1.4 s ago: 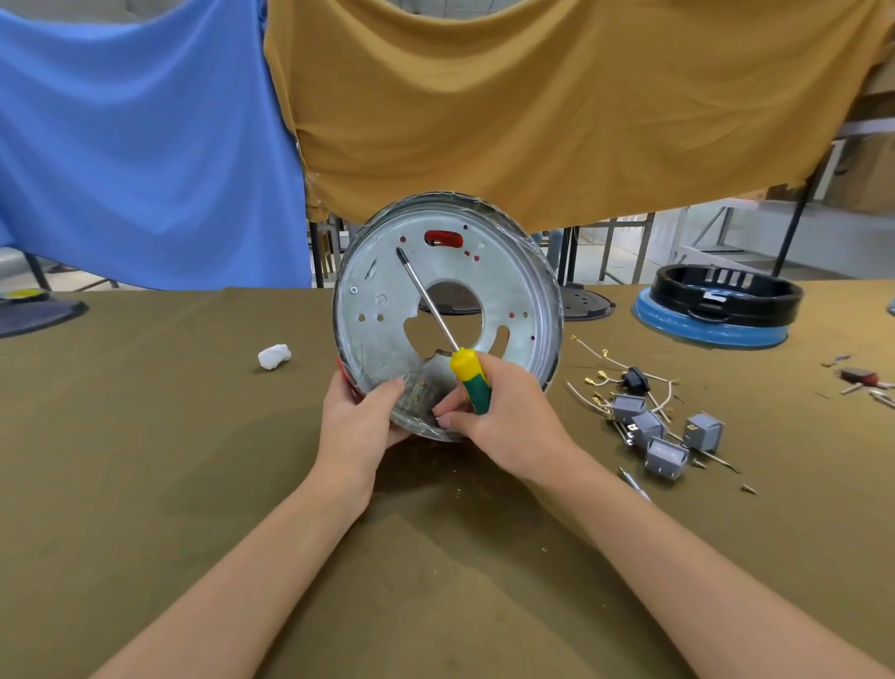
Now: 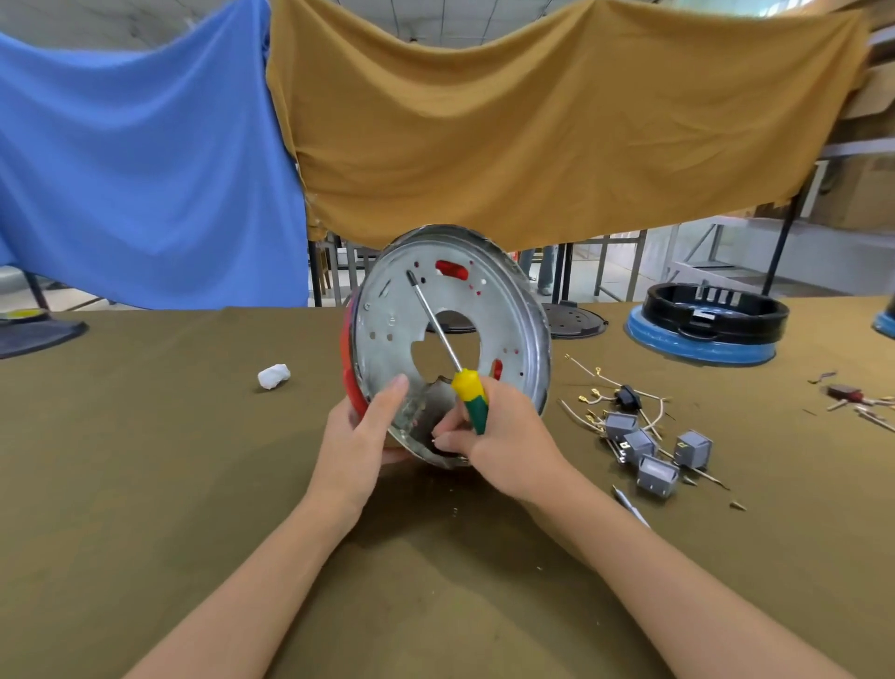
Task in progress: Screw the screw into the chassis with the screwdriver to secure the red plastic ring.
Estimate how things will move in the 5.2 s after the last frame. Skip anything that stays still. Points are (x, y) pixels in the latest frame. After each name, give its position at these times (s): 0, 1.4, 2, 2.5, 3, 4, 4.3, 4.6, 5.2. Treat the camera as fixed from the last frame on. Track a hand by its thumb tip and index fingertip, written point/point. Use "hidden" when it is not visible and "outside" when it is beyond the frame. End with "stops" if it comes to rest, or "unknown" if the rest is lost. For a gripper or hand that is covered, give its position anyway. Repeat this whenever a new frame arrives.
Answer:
round metal chassis with red plastic ring: (446, 346) (445, 347) (451, 348) (458, 353) (460, 353) (423, 363) (422, 363) (427, 362) (430, 362)
yellow and green screwdriver: (461, 372) (466, 375) (461, 385) (459, 388) (471, 384) (497, 371) (505, 357) (505, 355) (493, 373)
left hand: (401, 380)/(415, 372) (410, 383)/(426, 372) (414, 390)/(428, 374) (413, 393)/(425, 377) (417, 396)/(422, 376) (426, 406)/(408, 369) (414, 406)/(407, 361) (415, 405)/(409, 360) (410, 399)/(404, 359)
right hand: (440, 438)/(442, 416) (440, 433)/(450, 420) (436, 442)/(450, 429) (432, 451)/(450, 440) (432, 446)/(457, 439) (454, 400)/(465, 411) (460, 383)/(478, 397) (461, 382)/(485, 394) (452, 395)/(478, 399)

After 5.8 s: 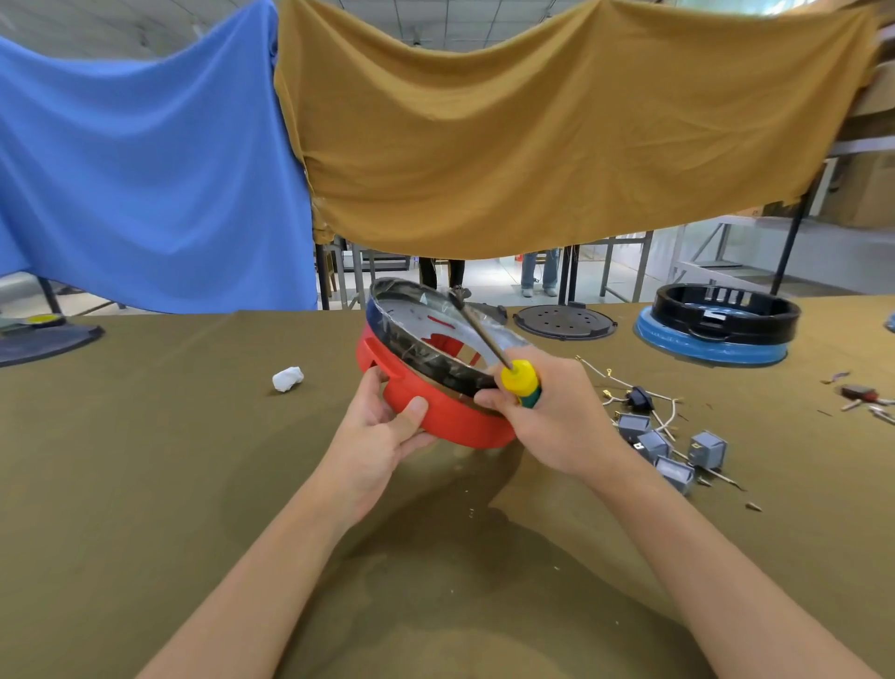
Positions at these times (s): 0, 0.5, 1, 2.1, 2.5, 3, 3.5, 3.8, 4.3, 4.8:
round metal chassis with red plastic ring: (445, 364) (449, 366) (463, 368) (437, 348) (407, 337) (358, 319) (350, 310) (351, 310) (366, 312) (366, 328)
yellow and green screwdriver: (512, 370) (511, 369) (480, 418) (438, 479) (499, 384) (445, 411) (442, 434) (440, 435) (440, 436) (431, 426)
left hand: (426, 400)/(419, 361) (422, 402)/(419, 368) (415, 386)/(426, 367) (401, 415)/(375, 379) (379, 403)/(340, 368) (342, 389)/(307, 367) (333, 385)/(296, 362) (334, 384)/(295, 363) (340, 382)/(300, 350) (337, 388)/(310, 363)
right hand: (474, 391)/(494, 394) (473, 391)/(485, 390) (479, 429)/(488, 430) (453, 473)/(415, 436) (475, 415)/(490, 418) (457, 434)/(454, 416) (461, 443)/(451, 431) (458, 444)/(449, 430) (454, 444)/(445, 420) (473, 420)/(477, 421)

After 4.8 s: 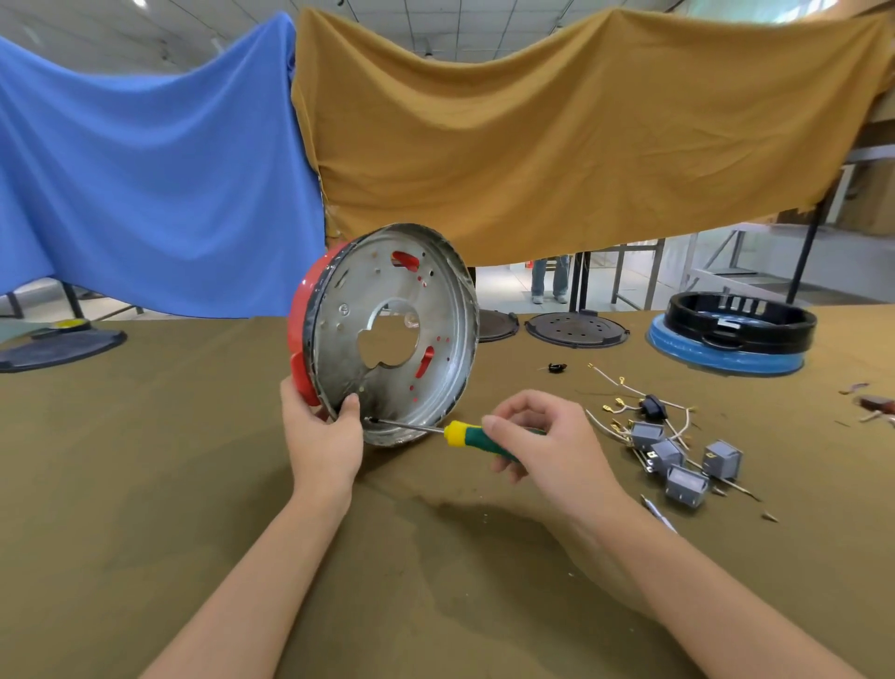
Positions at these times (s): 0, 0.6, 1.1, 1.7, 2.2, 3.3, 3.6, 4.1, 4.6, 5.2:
left hand: (354, 394)/(329, 369) (351, 403)/(323, 376) (351, 404)/(321, 382) (351, 402)/(318, 385) (358, 408)/(320, 381) (355, 409)/(321, 383) (355, 410)/(321, 383) (360, 418)/(326, 382) (361, 425)/(330, 385) (356, 424)/(322, 386)
right hand: (487, 426)/(492, 427) (481, 430)/(492, 439) (490, 418)/(497, 446) (492, 420)/(502, 438) (500, 407)/(502, 443) (495, 417)/(508, 421) (489, 421)/(497, 430) (485, 420)/(498, 455) (494, 416)/(498, 458) (483, 425)/(488, 459)

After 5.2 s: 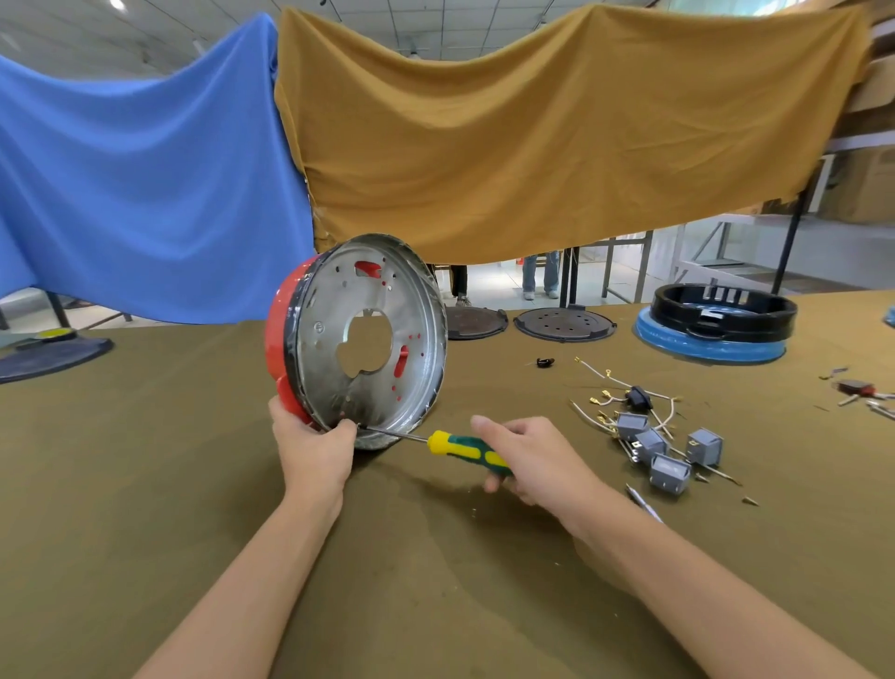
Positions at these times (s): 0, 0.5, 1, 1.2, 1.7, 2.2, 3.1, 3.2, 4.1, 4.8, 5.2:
round metal chassis with red plastic ring: (358, 342) (359, 340) (364, 340) (360, 340) (347, 340) (350, 339) (341, 335) (357, 337) (356, 338) (362, 337) (365, 337)
right hand: (469, 421)/(476, 454) (465, 428)/(474, 463) (471, 433)/(474, 470) (460, 437)/(478, 433) (452, 427)/(466, 453) (460, 422)/(474, 458) (453, 442)/(464, 430) (453, 440)/(471, 449) (440, 455)/(458, 465) (439, 454)/(449, 461) (439, 457)/(452, 453)

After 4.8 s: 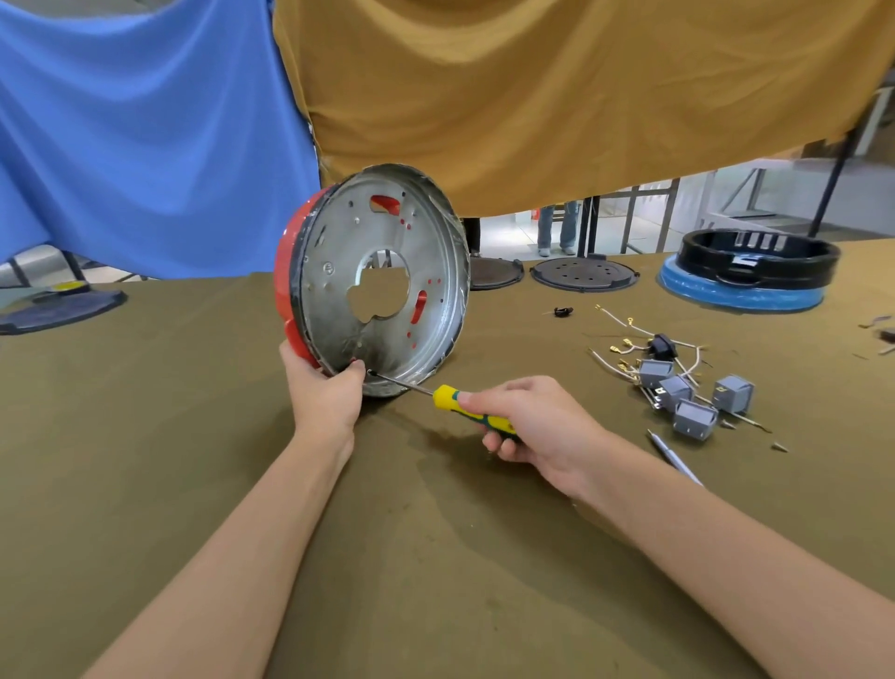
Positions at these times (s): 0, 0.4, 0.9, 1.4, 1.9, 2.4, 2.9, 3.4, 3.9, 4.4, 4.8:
round metal chassis with red plastic ring: (373, 280) (377, 281) (379, 281) (356, 275) (460, 284) (461, 290) (461, 294) (457, 285) (455, 271) (457, 261) (470, 262)
yellow and green screwdriver: (436, 395) (436, 393) (433, 401) (500, 314) (592, 326) (602, 318) (605, 318) (591, 328) (586, 328) (583, 328) (593, 332)
small metal screw: hidden hidden hidden (373, 364) hidden hidden hidden (365, 318) (351, 291) (351, 269) (367, 256)
left hand: (360, 364)/(322, 326) (361, 364)/(324, 325) (362, 363)/(320, 327) (358, 357)/(321, 337) (411, 370)/(390, 327) (400, 366)/(379, 329) (385, 355)/(382, 319) (402, 360)/(375, 311) (420, 366)/(381, 315) (407, 349)/(378, 311) (351, 299)/(393, 295)
right hand: (455, 397)/(465, 406) (454, 401)/(468, 398) (448, 409)/(458, 416) (500, 340)/(505, 363) (522, 373)/(540, 348) (537, 358)/(548, 339) (538, 351)/(555, 337) (525, 361)/(542, 339) (510, 367)/(529, 336) (513, 365)/(521, 333) (528, 358)/(528, 340)

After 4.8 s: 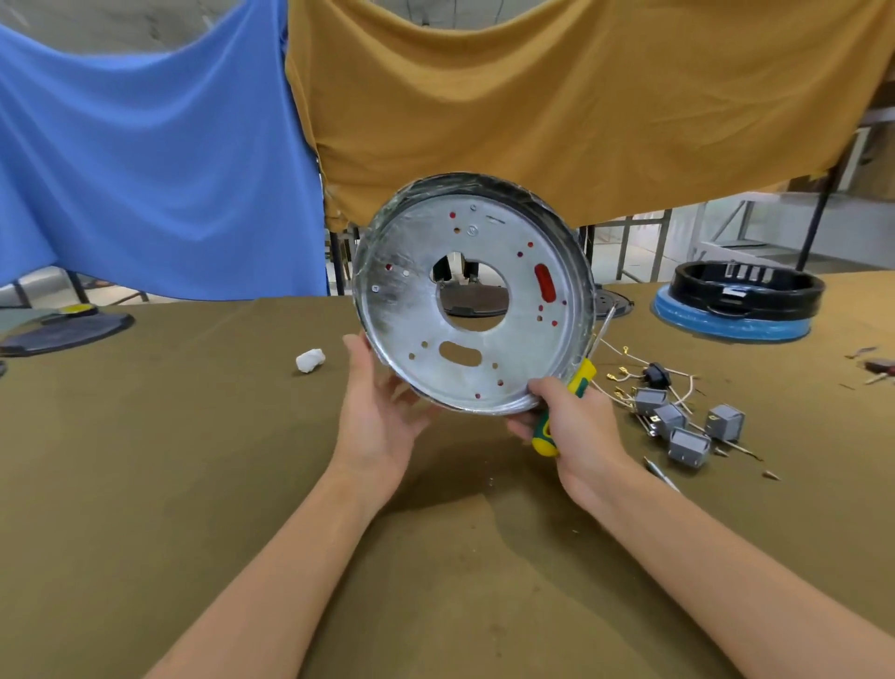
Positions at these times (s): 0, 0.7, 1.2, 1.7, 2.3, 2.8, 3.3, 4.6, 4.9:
round metal chassis with red plastic ring: (473, 294) (454, 289) (477, 293) (437, 313) (462, 319) (468, 320) (469, 319) (487, 320) (497, 321)
yellow and green screwdriver: (589, 361) (580, 357) (606, 357) (618, 358) (717, 411) (724, 412) (673, 367) (517, 369) (514, 372)
small metal screw: (375, 288) (349, 295) (381, 303) (345, 323) (371, 311) (374, 309) (376, 311) (395, 298) (409, 290)
left hand: (360, 329)/(398, 324) (347, 342)/(409, 329) (439, 365)/(438, 351) (428, 407)/(403, 376) (435, 409)/(411, 376) (437, 411)/(415, 375) (443, 405)/(419, 376) (465, 409)/(425, 374) (474, 414)/(434, 376)
right hand: (528, 386)/(527, 369) (522, 380)/(518, 378) (541, 381)/(540, 374) (588, 399)/(607, 409) (750, 453)/(765, 452) (748, 457)/(758, 452) (651, 435)/(657, 424) (481, 426)/(509, 420) (480, 430)/(505, 424)

